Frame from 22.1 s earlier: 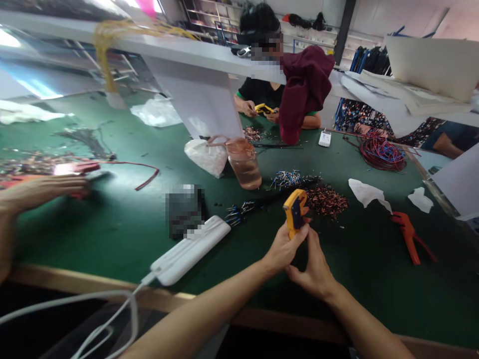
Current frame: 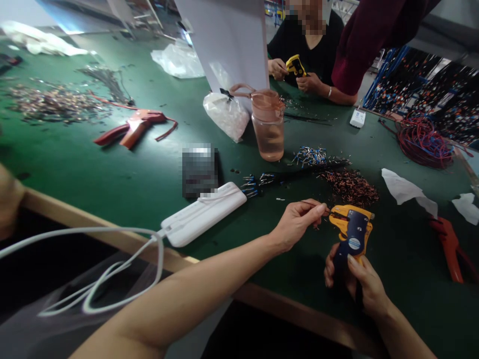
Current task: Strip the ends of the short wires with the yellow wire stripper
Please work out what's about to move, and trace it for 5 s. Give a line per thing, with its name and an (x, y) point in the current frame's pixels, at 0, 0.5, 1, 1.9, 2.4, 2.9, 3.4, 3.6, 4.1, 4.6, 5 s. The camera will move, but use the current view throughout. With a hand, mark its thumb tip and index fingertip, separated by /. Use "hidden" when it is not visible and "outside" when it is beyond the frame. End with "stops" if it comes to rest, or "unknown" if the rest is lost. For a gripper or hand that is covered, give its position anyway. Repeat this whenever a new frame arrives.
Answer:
yellow and blue wire stripper: (354, 242) (355, 244) (360, 246) (354, 247) (359, 253) (360, 236) (355, 237) (353, 236) (358, 238) (365, 232) (359, 238)
short black wire with metal terminal: (304, 203) (305, 203) (306, 205) (303, 201) (304, 203) (299, 202) (313, 218) (311, 221) (319, 232) (304, 207) (302, 201)
left hand: (331, 207)/(326, 222) (333, 208)/(325, 224) (332, 210)/(328, 221) (329, 203)/(325, 214) (331, 206)/(325, 217) (325, 201)/(323, 207) (332, 219)/(333, 224) (334, 222)/(337, 226) (340, 233)/(343, 237) (330, 209)/(330, 218) (327, 203)/(324, 211)
right hand: (347, 256)/(331, 258) (343, 255)/(333, 263) (344, 254)/(340, 270) (348, 262)/(329, 256) (346, 261)/(337, 271) (352, 250)/(336, 245) (344, 250)/(330, 243) (341, 250)/(328, 245) (344, 245)/(335, 254) (356, 244)/(343, 246) (356, 256)/(335, 253)

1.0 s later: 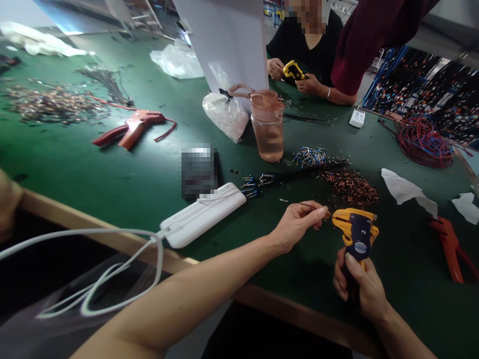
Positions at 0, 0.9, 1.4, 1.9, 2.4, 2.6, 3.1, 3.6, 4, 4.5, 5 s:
yellow and blue wire stripper: (360, 246) (354, 247) (359, 254) (360, 237) (355, 237) (354, 236) (358, 239) (366, 232) (360, 238) (353, 243) (360, 246)
short black wire with metal terminal: (305, 205) (302, 202) (304, 203) (299, 202) (313, 219) (311, 221) (319, 233) (304, 207) (302, 201) (304, 204) (308, 205)
left hand: (332, 210)/(327, 222) (329, 204)/(325, 214) (331, 207)/(325, 218) (325, 202)/(323, 208) (332, 220)/(333, 224) (334, 223)/(337, 227) (340, 233)/(343, 237) (330, 209)/(329, 219) (327, 203)/(323, 211) (331, 207)/(325, 221) (333, 211)/(326, 218)
right hand: (344, 254)/(340, 271) (348, 263)/(329, 256) (346, 262)/(337, 271) (352, 250)/(336, 245) (344, 251)/(330, 243) (341, 250)/(328, 245) (344, 246)/(335, 255) (356, 245)/(343, 246) (356, 256)/(335, 254) (345, 259)/(330, 261) (347, 255)/(340, 270)

